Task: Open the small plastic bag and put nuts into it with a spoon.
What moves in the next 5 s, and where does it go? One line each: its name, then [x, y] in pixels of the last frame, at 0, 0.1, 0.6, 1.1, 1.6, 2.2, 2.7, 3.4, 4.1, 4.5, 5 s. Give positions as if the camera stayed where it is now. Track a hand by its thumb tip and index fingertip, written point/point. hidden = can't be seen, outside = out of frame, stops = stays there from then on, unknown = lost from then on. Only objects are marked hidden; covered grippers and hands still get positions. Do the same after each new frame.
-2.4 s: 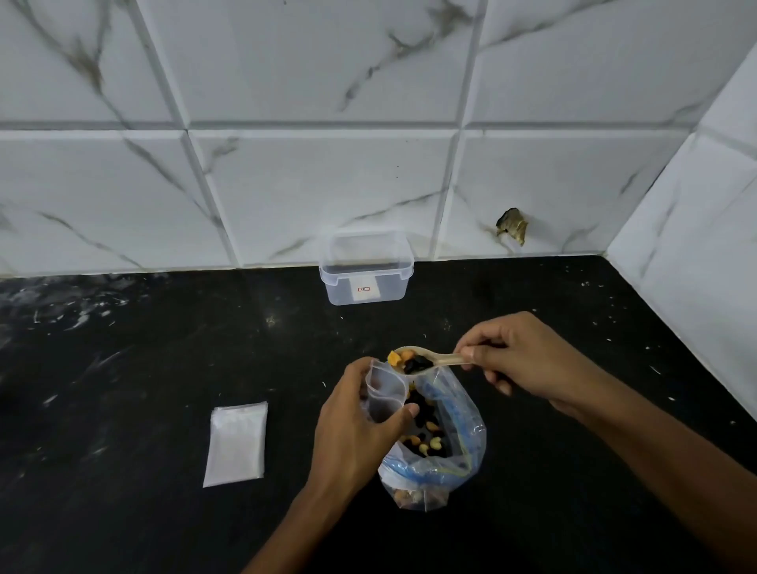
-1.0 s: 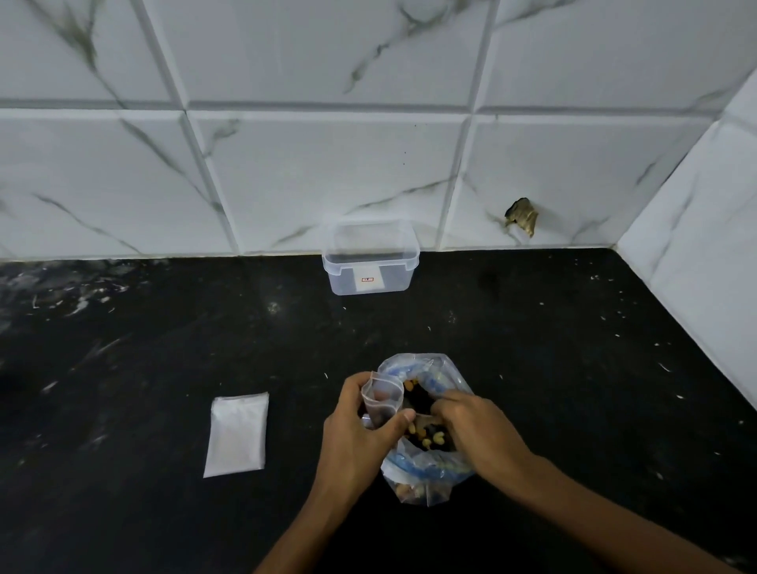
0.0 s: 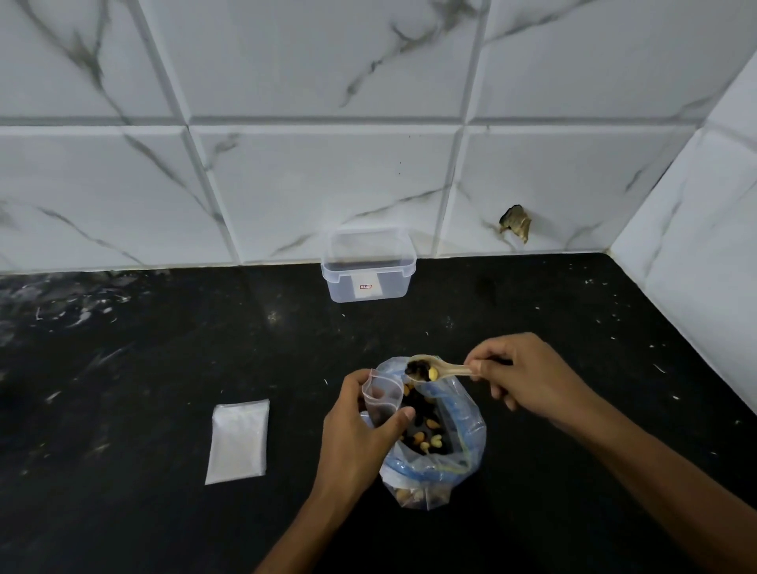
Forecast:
small wooden spoon: [442, 369] [435, 366] [411, 382] [453, 383] [436, 429] stops
small clear zip bag: [382, 399] [388, 398] [395, 395] [373, 384] [377, 390] [406, 359] [403, 359] [396, 352] [393, 345] [391, 347] [348, 339]
left hand: [410, 412]/[387, 377] [415, 411]/[392, 375] [423, 406]/[400, 373] [405, 392]/[376, 363] [408, 399]/[380, 367] [405, 375]/[398, 337] [393, 369]/[399, 348] [392, 323]/[399, 328] [369, 323]/[373, 326] [363, 326]/[371, 328] [325, 319]/[332, 323]
right hand: [471, 362]/[462, 369] [466, 356]/[456, 363] [436, 439]/[424, 422] [474, 381]/[462, 379] [439, 427]/[440, 417] [426, 345]/[410, 343] [421, 338]/[410, 344] [409, 327]/[406, 330] [420, 324]/[417, 324] [416, 327]/[412, 327] [371, 321]/[368, 322]

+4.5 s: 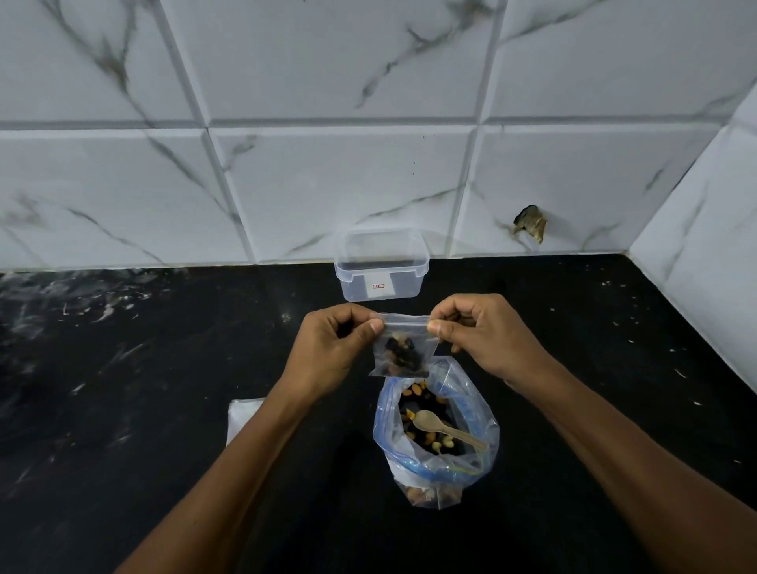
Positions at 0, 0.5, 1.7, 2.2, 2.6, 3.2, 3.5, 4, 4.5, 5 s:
small clear zip bag: [403, 346] [361, 337] [318, 339] stops
small clear zip bag: hidden hidden hidden hidden [257, 439] [257, 439] [257, 439] [257, 442] [232, 401] [320, 350]
left hand: [376, 324]/[384, 326] [338, 317]/[345, 321] [303, 322]/[305, 325] [299, 328]/[303, 327] [236, 372]/[239, 369] [258, 448]/[247, 442] [254, 444]/[250, 441] [241, 447]/[244, 448] [228, 387]/[246, 406] [327, 350]/[334, 361]
right hand: [428, 326]/[425, 326] [383, 319]/[381, 321] [331, 319]/[328, 319] [335, 330]/[329, 323] [302, 370]/[299, 369] [265, 416]/[269, 406] [262, 410]/[260, 410] [270, 410]/[269, 411] [242, 396]/[241, 394] [328, 353]/[331, 341]

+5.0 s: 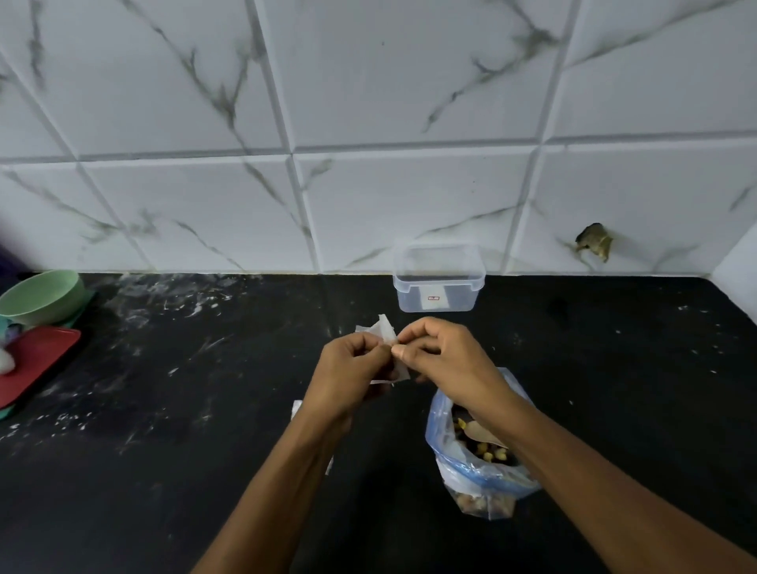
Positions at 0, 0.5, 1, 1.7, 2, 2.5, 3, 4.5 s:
small wooden spoon: [490, 437] [490, 437] [490, 437] [498, 439] [503, 423] [508, 438] [501, 438] [511, 385]
small clear zip bag: [382, 348] [458, 394] [468, 390] [431, 407] [431, 407] [461, 446] [477, 458] [489, 397]
left hand: [390, 347]/[397, 357] [451, 379]/[462, 397] [501, 430]/[461, 337] [468, 427]/[444, 375] [472, 436]/[443, 373] [492, 469]/[479, 416] [505, 480]/[493, 432] [516, 416]/[482, 377]
right hand: [392, 349]/[394, 339] [470, 387]/[466, 388] [491, 382]/[490, 383] [506, 445]/[508, 435] [514, 430]/[508, 413] [522, 430]/[507, 425] [508, 426]/[492, 432] [531, 366]/[516, 377]

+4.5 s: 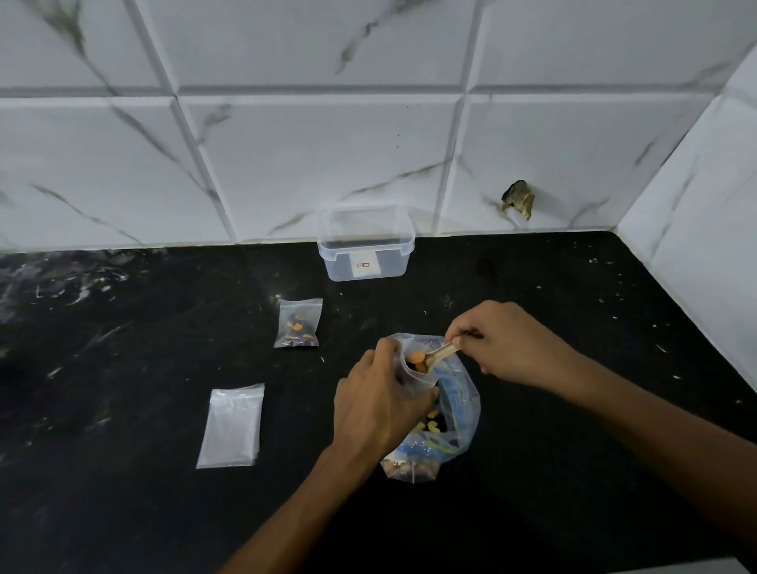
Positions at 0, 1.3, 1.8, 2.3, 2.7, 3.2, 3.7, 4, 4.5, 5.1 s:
small wooden spoon: [436, 354] [439, 401] [436, 400] [454, 353] [438, 343] [441, 313] [417, 385] [431, 376] [416, 408] [438, 361]
small clear zip bag: [416, 367] [390, 420] [400, 420] [393, 392] [412, 360] [378, 353] [367, 383] [369, 384] [375, 393] [374, 377]
left hand: [441, 385]/[408, 349] [421, 430]/[401, 394] [430, 433]/[410, 397] [425, 401]/[402, 370] [444, 368]/[418, 339] [412, 359]/[390, 337] [398, 388]/[379, 366] [398, 391]/[379, 367] [406, 396]/[388, 376] [405, 383]/[385, 361]
right hand: [455, 334]/[440, 346] [449, 391]/[431, 381] [448, 385]/[436, 391] [487, 339]/[471, 345] [456, 319]/[440, 329] [467, 297]/[447, 290] [432, 376]/[413, 368] [444, 374]/[428, 366] [429, 397]/[413, 396] [470, 350]/[454, 355]

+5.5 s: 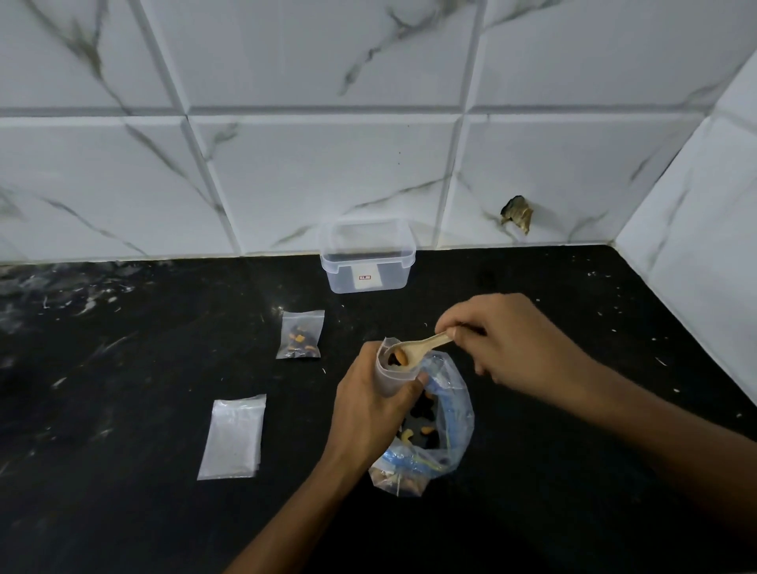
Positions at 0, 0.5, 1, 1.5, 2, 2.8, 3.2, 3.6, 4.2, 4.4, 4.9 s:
small wooden spoon: [423, 347] [440, 330] [410, 383] [416, 411] [444, 364] [412, 354] [441, 397] [424, 421] [438, 395] [446, 367] [427, 356]
small clear zip bag: [397, 367] [370, 370] [367, 386] [375, 391] [379, 375] [399, 366] [363, 388] [375, 399] [370, 391] [371, 385] [400, 377]
left hand: [427, 373]/[408, 352] [402, 375]/[385, 357] [396, 388]/[382, 371] [403, 395]/[390, 377] [406, 382]/[392, 359] [428, 375]/[412, 351] [393, 391]/[378, 376] [402, 403]/[388, 385] [400, 397]/[386, 378] [401, 390]/[386, 372] [428, 385]/[411, 356]
right hand: [446, 325]/[426, 326] [465, 324]/[446, 318] [417, 395]/[406, 378] [429, 399]/[414, 401] [477, 352]/[461, 358] [429, 365]/[407, 343] [458, 390]/[448, 391] [431, 407]/[417, 409] [465, 383]/[447, 386] [480, 357]/[463, 363] [455, 337]/[434, 340]

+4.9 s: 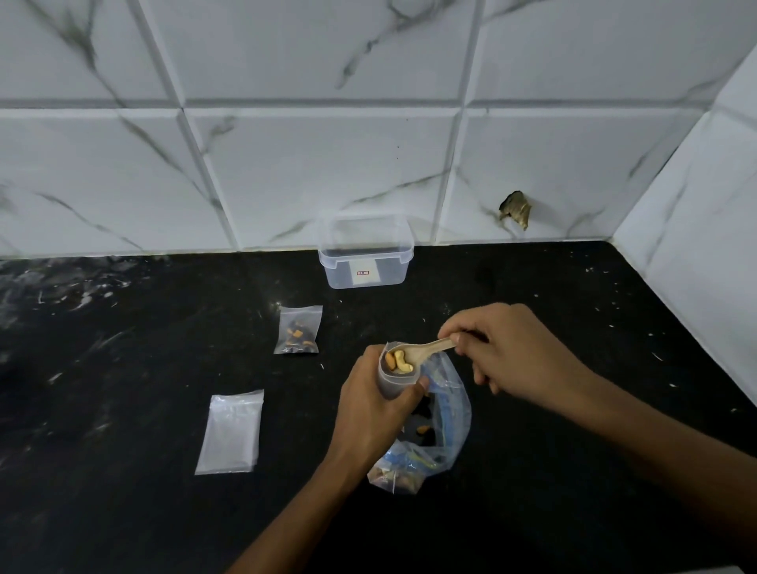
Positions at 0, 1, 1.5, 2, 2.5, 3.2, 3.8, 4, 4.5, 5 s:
small wooden spoon: [426, 350] [423, 422] [430, 425] stops
small clear zip bag: [399, 372] [377, 367] [406, 345] [411, 345] [410, 345] [406, 336] [408, 343] [409, 345] [404, 346] [403, 340]
left hand: [427, 380]/[409, 351] [410, 371]/[388, 354] [437, 363]/[407, 325] [394, 324]/[405, 324] [399, 322]/[407, 322] [380, 313]/[387, 311] [400, 323]/[409, 319] [402, 320]/[410, 319] [397, 322]/[405, 321] [374, 320]/[382, 318]
right hand: [453, 332]/[432, 335] [437, 413]/[435, 404] [416, 343]/[405, 328] [424, 328]/[416, 324] [415, 321]/[409, 322] [438, 320]/[432, 317] [413, 327]/[409, 329] [412, 327]/[407, 322] [425, 330]/[420, 324] [434, 329]/[429, 322]

